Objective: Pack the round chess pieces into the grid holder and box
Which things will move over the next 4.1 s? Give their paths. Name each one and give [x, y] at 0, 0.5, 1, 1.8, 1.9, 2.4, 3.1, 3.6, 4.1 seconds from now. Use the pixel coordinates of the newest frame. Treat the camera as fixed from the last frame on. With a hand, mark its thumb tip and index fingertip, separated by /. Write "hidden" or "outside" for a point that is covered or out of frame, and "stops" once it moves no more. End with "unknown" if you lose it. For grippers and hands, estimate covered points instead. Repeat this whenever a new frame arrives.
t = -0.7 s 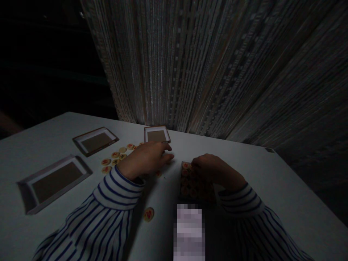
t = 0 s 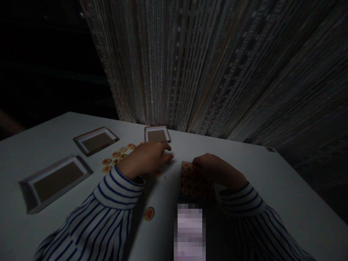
round wooden chess piece with red character: hidden [168, 160] [168, 160] [169, 160] [169, 160] [169, 160] [178, 151] [184, 151] [186, 149]
left hand: [172, 155]/[170, 151] [165, 148]/[163, 152] [165, 152]/[166, 152] [170, 160]/[166, 161] [171, 160]/[166, 161] [171, 161]/[165, 160] [180, 152]/[179, 151] [186, 153]/[187, 149] [187, 153]/[188, 148]
right hand: [198, 166]/[197, 169] [199, 155]/[199, 159] [196, 152]/[194, 152] [195, 153]/[193, 153] [195, 153]/[193, 153] [195, 153]/[193, 153] [194, 153]/[193, 153] [192, 154]/[190, 155] [192, 152]/[188, 153]

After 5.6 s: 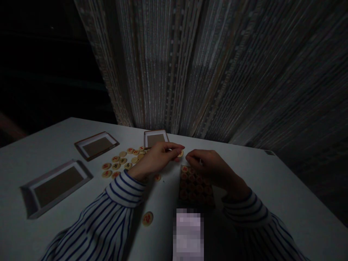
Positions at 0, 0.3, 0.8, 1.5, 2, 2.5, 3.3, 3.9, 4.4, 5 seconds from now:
round wooden chess piece with red character: [180, 154] [182, 155] [184, 155] [185, 156] [187, 157] [195, 160] [200, 169] stops
left hand: [181, 150]/[185, 150] [183, 151]/[183, 153] [183, 151]/[187, 151] [185, 153]/[185, 155] [184, 154]/[185, 155] [181, 158]/[182, 156] [182, 161]/[181, 159] [182, 163]/[181, 161] stops
right hand: [189, 158]/[187, 162] [187, 159]/[186, 159] [186, 160]/[185, 153] [184, 161]/[182, 155] [187, 162]/[185, 155] [197, 164]/[196, 159] [204, 171]/[203, 171] [202, 171]/[203, 172] [202, 172]/[202, 173] [201, 172]/[200, 173]

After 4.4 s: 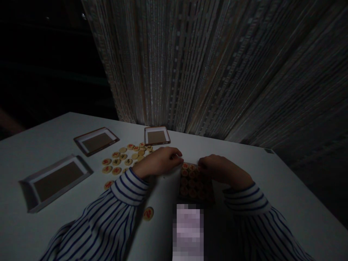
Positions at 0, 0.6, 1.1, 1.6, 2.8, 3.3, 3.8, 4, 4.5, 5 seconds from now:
left hand: [183, 160]/[183, 159] [182, 160]/[182, 159] [178, 152]/[179, 154] [178, 146]/[176, 150] [112, 212]/[116, 210] [95, 210]/[99, 206] [78, 217]/[84, 206] [78, 210]/[82, 199] [82, 176]/[87, 166] [102, 161]/[107, 151]
right hand: [203, 168]/[202, 169] [201, 169]/[200, 169] [207, 154]/[206, 157] [218, 181]/[209, 174] [204, 226]/[198, 209] [197, 214]/[191, 209] [178, 197]/[171, 191] [170, 187]/[164, 185] [154, 175]/[149, 172] [140, 168]/[137, 166]

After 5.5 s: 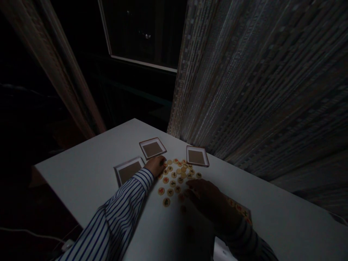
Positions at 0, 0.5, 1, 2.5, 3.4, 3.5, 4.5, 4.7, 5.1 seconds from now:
round wooden chess piece with red character: [165, 162] [166, 162] [167, 161] [207, 185] [240, 189] [243, 188] [252, 197] [252, 198] [253, 203]
left hand: [164, 165]/[165, 162] [164, 166]/[167, 163] [167, 162]/[168, 156] [214, 192]/[210, 184] [253, 196]/[243, 188] [255, 195]/[245, 188] [258, 198]/[255, 198] [255, 199]/[254, 198] [247, 195]/[245, 193]
right hand: [190, 191]/[186, 185] [192, 191]/[187, 186] [198, 195]/[192, 192] [249, 210]/[238, 200] [269, 213]/[259, 201] [270, 213]/[260, 200] [258, 209]/[253, 197] [256, 209]/[251, 199] [257, 211]/[251, 202]

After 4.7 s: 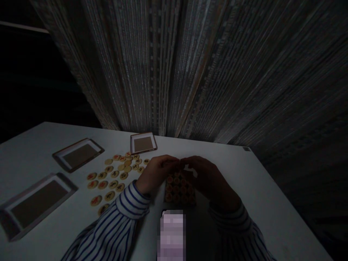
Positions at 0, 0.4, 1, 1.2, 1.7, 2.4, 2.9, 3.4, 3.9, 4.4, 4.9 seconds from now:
round wooden chess piece with red character: [181, 164] [183, 167] [192, 172] [191, 173] [191, 174] [190, 175] [190, 174] [190, 175] [189, 174] hidden hidden
left hand: [179, 164]/[181, 163] [176, 163]/[178, 162] [167, 170]/[171, 166] [168, 170]/[172, 167] [168, 170]/[172, 169] [168, 171]/[171, 169] [169, 171]/[172, 169] [167, 172]/[171, 169] [168, 171]/[171, 169] [168, 172]/[171, 172] [167, 172]/[171, 173]
right hand: [183, 172]/[179, 165] [185, 172]/[180, 167] [195, 175]/[191, 172] [193, 176]/[191, 174] [193, 176]/[191, 174] [192, 176]/[190, 174] [192, 176]/[190, 174] [192, 175]/[190, 174] [188, 173]/[185, 172] [185, 175]/[184, 175] [186, 175]/[184, 172]

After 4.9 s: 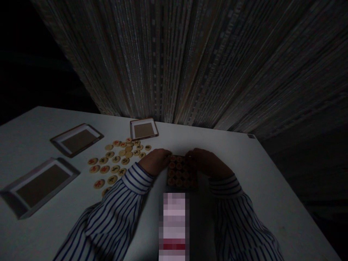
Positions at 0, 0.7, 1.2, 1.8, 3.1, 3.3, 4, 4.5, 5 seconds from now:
left hand: [170, 158]/[173, 159] [164, 170]/[166, 160] [165, 190]/[166, 175] [165, 186]/[167, 175] [164, 184]/[166, 175] [163, 185]/[165, 175] [164, 185]/[167, 177] [155, 182]/[158, 174] [122, 153]/[124, 147]
right hand: [189, 161]/[186, 158] [203, 171]/[198, 161] [196, 191]/[190, 176] [196, 188]/[191, 175] [196, 185]/[192, 177] [195, 184]/[193, 176] [194, 186]/[191, 179] [203, 180]/[199, 173] [195, 150]/[191, 146]

